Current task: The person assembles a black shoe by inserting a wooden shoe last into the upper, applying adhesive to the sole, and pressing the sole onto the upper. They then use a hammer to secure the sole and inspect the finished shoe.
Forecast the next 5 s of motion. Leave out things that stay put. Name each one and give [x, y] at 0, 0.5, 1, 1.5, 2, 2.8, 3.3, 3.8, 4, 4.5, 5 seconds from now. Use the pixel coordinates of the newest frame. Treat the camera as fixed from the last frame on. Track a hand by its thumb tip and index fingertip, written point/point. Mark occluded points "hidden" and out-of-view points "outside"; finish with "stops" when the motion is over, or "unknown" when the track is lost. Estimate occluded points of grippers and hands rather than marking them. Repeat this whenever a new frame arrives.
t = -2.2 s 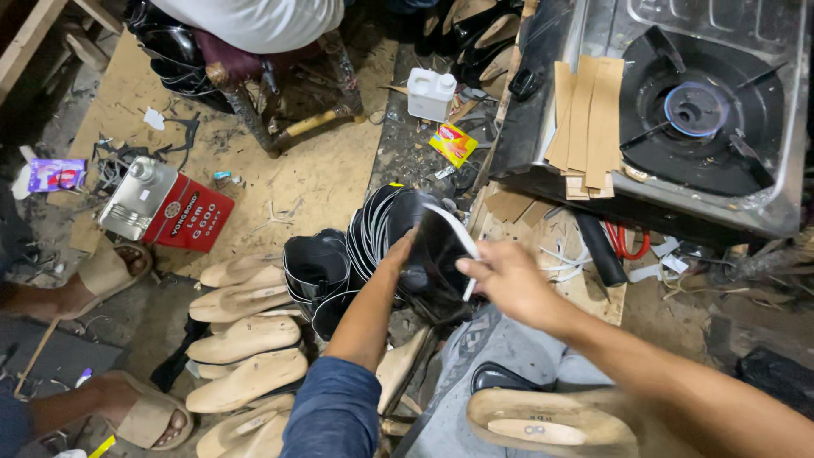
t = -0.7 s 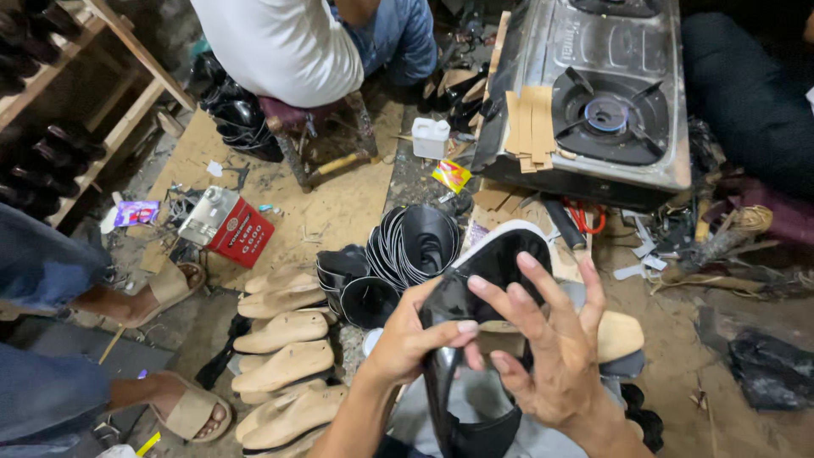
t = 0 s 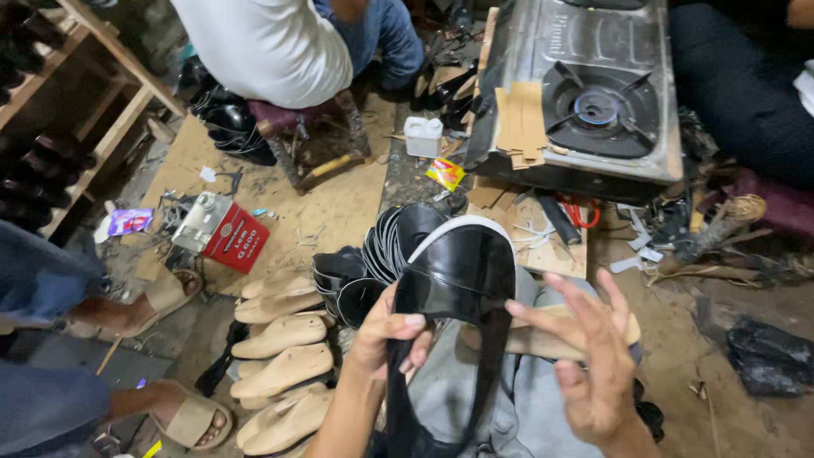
black shoe upper with white edge: [452, 312] [549, 308] [534, 289] [473, 257] [463, 256] [464, 260] [467, 259] [470, 253] stops
left hand: [413, 318]/[436, 289] [416, 310]/[452, 254] [436, 314]/[432, 269] [403, 303]/[389, 271] [397, 303]/[385, 274] [396, 302]/[384, 272] [398, 301]/[384, 271] [407, 301]/[392, 272] stops
right hand: [558, 360]/[570, 284] [622, 305]/[674, 263] [652, 303]/[638, 267] [584, 230]/[583, 202] [553, 220]/[558, 189] [550, 223]/[556, 192] [556, 224]/[560, 196] [556, 223]/[563, 201] [551, 221]/[558, 197] [549, 217]/[561, 196] [542, 226]/[548, 200]

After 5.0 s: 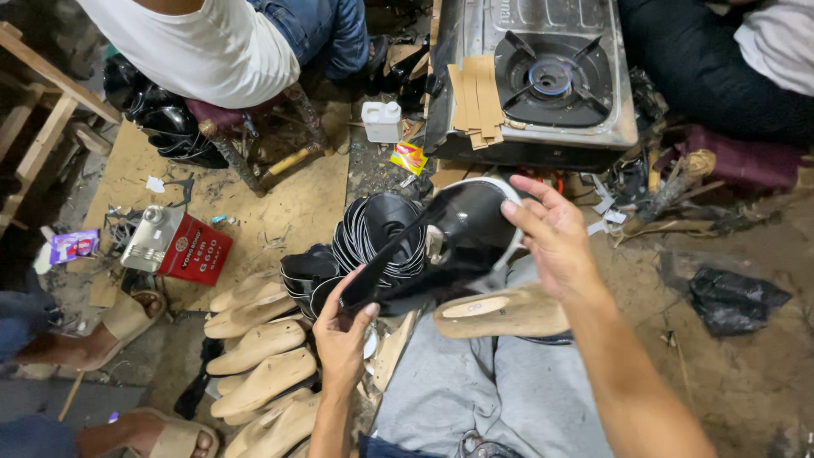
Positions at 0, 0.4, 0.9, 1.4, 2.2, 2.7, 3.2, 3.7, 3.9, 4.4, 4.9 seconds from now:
black shoe upper with white edge: [439, 246] [512, 272] [507, 282] [513, 289] [499, 278] [538, 286] [548, 300] [534, 316] [538, 322] [563, 332] [555, 332]
wooden shoe last: [506, 314] [506, 314] [540, 332] [571, 335] [551, 332] [531, 310] [531, 310] [531, 310] [541, 317] [570, 330] [558, 331]
left hand: [376, 306]/[357, 270] [394, 306]/[396, 280] [416, 287]/[419, 276] [417, 298]/[417, 284] [405, 294]/[403, 273] [426, 311]/[431, 269] [435, 309]/[441, 275] [447, 322]/[453, 297] [458, 328]/[465, 300] [491, 336]/[500, 306] [493, 348]/[498, 312]
right hand: [508, 209]/[512, 179] [608, 256]/[586, 254] [591, 358]/[593, 283] [587, 350]/[589, 302] [587, 354]/[587, 297] [641, 298]/[629, 293] [650, 303]/[648, 306] [612, 317]/[613, 320] [617, 322]/[612, 322] [646, 342]/[639, 340] [635, 337]/[631, 339]

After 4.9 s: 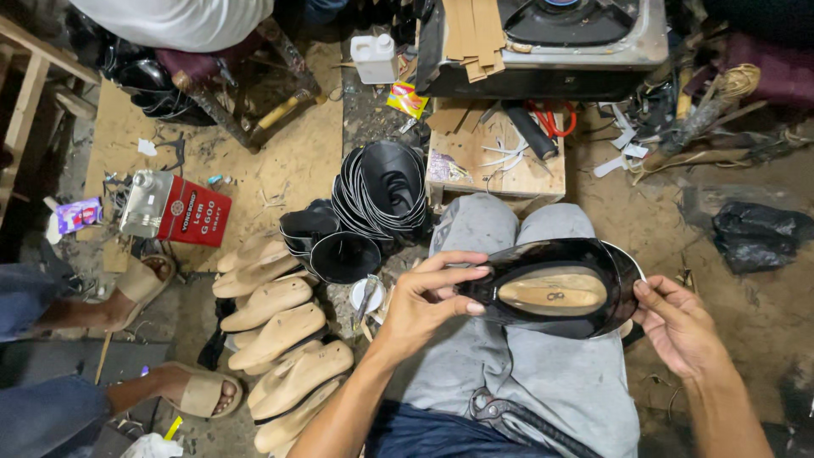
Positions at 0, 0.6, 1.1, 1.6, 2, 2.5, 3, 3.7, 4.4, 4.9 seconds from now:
black shoe upper with white edge: [553, 288] [542, 292] [534, 291] [522, 308] [515, 275] [567, 221] [554, 187] [582, 268] [586, 234] [567, 195]
wooden shoe last: [551, 291] [540, 290] [529, 292] [545, 304] [550, 267] [617, 230] [580, 186] [612, 284] [621, 258] [581, 197]
black-handled lasting pliers: [524, 421] [524, 421] [524, 421] [524, 421] [524, 421] [478, 403] [482, 394] [669, 334] [653, 266] [593, 213]
left hand: [478, 312]/[484, 273] [457, 306]/[462, 271] [432, 301]/[442, 273] [597, 367]/[625, 311] [573, 331]/[615, 290] [571, 217]/[583, 160] [564, 160]/[567, 111] [594, 280]/[623, 236] [584, 238]/[618, 184] [560, 202]/[591, 151]
right hand: [645, 287]/[640, 289] [635, 290]/[633, 291] [630, 295]/[624, 295] [628, 314]/[626, 319] [687, 359]/[672, 366] [493, 402]/[490, 385] [505, 385]/[510, 376] [651, 366]/[627, 344] [606, 279]/[625, 271] [568, 236]/[578, 241]

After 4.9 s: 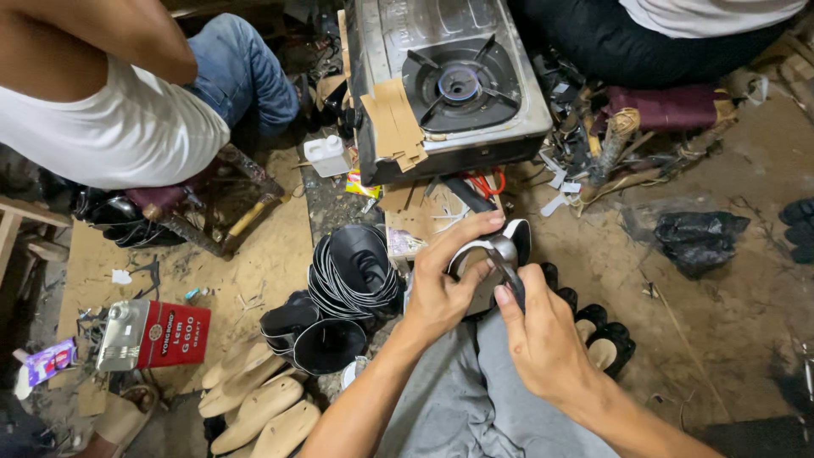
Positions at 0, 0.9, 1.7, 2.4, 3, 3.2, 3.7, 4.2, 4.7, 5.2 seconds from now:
black shoe upper with white edge: [490, 261] [480, 296] [488, 355] [492, 359] [505, 365] [511, 317] [484, 306] [469, 293] [480, 147] [449, 52]
wooden shoe last: [478, 274] [476, 310] [488, 355] [492, 359] [496, 365] [556, 333] [492, 316] [477, 296] [501, 150] [457, 35]
black-handled lasting pliers: [509, 274] [517, 360] [500, 291] [504, 293] outside stops
left hand: [488, 266]/[496, 224] [480, 268]/[488, 234] [496, 317]/[491, 269] [496, 319]/[493, 276] [466, 314]/[450, 251] [481, 327]/[471, 282] [464, 297]/[468, 287] [450, 283]/[457, 271] [457, 295]/[454, 268] [434, 290]/[439, 271]
right hand: [505, 292]/[515, 294] [508, 346]/[523, 332] [510, 312]/[516, 294] [514, 331]/[524, 325] [580, 378]/[561, 363] [573, 397]/[578, 356] [558, 413]/[565, 354] [549, 379]/[542, 321] [536, 192]/[545, 169] [463, 27]/[456, 30]

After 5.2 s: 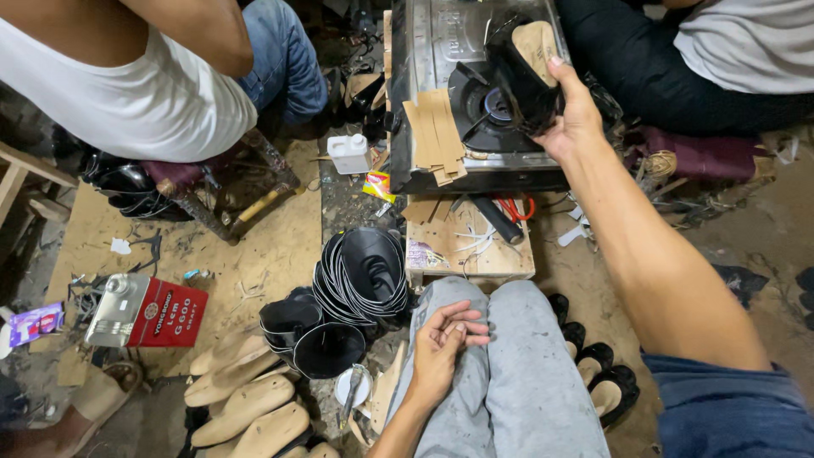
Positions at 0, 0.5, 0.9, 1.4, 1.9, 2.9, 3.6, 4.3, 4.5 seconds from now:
black shoe upper with white edge: [521, 74] [511, 269] [531, 449] outside outside [532, 370] [521, 375] [523, 352] [523, 350]
wooden shoe last: [534, 57] [537, 281] outside outside outside [532, 370] [505, 351] [510, 344] [526, 356]
black-handled lasting pliers: outside outside outside outside outside outside [637, 442] [608, 392] [605, 393]
left hand: [463, 324]/[469, 303] [451, 285]/[458, 261] [506, 456]/[496, 400] outside outside [566, 403]/[563, 393] [547, 377]/[567, 343] [537, 358]/[548, 321] [565, 335]/[560, 312]
right hand: [547, 50]/[532, 51] [591, 349]/[562, 293] outside/[589, 436] outside outside outside [586, 438]/[574, 411] [566, 396]/[581, 384] [564, 391]/[581, 380]

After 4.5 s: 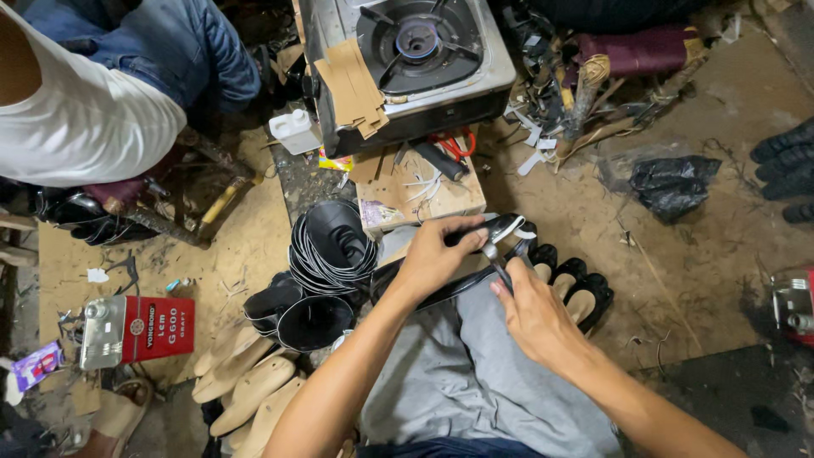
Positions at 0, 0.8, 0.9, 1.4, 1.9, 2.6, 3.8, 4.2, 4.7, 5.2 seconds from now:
black shoe upper with white edge: [452, 258] [457, 256] [456, 258] [445, 269] [433, 284] [443, 257] [458, 281] [450, 290] [432, 260] [439, 31]
wooden shoe last: [455, 263] [463, 258] [462, 260] [446, 272] [428, 261] [442, 251] [450, 254] [480, 271] [445, 295] [458, 30]
black-handled lasting pliers: [500, 267] [501, 252] [512, 262] [491, 346] [458, 344] [415, 307] [427, 437] [427, 437] [427, 437] hidden
left hand: [483, 234]/[481, 217] [488, 259]/[489, 211] [489, 255]/[488, 211] [410, 294]/[384, 273] [397, 327]/[393, 299] [401, 280]/[395, 257] [400, 323]/[399, 289] [391, 298]/[411, 289] [410, 285]/[426, 256] [458, 347]/[465, 329]
right hand: [496, 286]/[511, 273] [498, 263]/[507, 268] [506, 271]/[507, 283] [481, 340]/[481, 337] [456, 351]/[462, 342] [423, 317]/[436, 306] [541, 297]/[566, 270] [514, 312]/[517, 285] [442, 363]/[476, 321] [470, 60]/[471, 15]

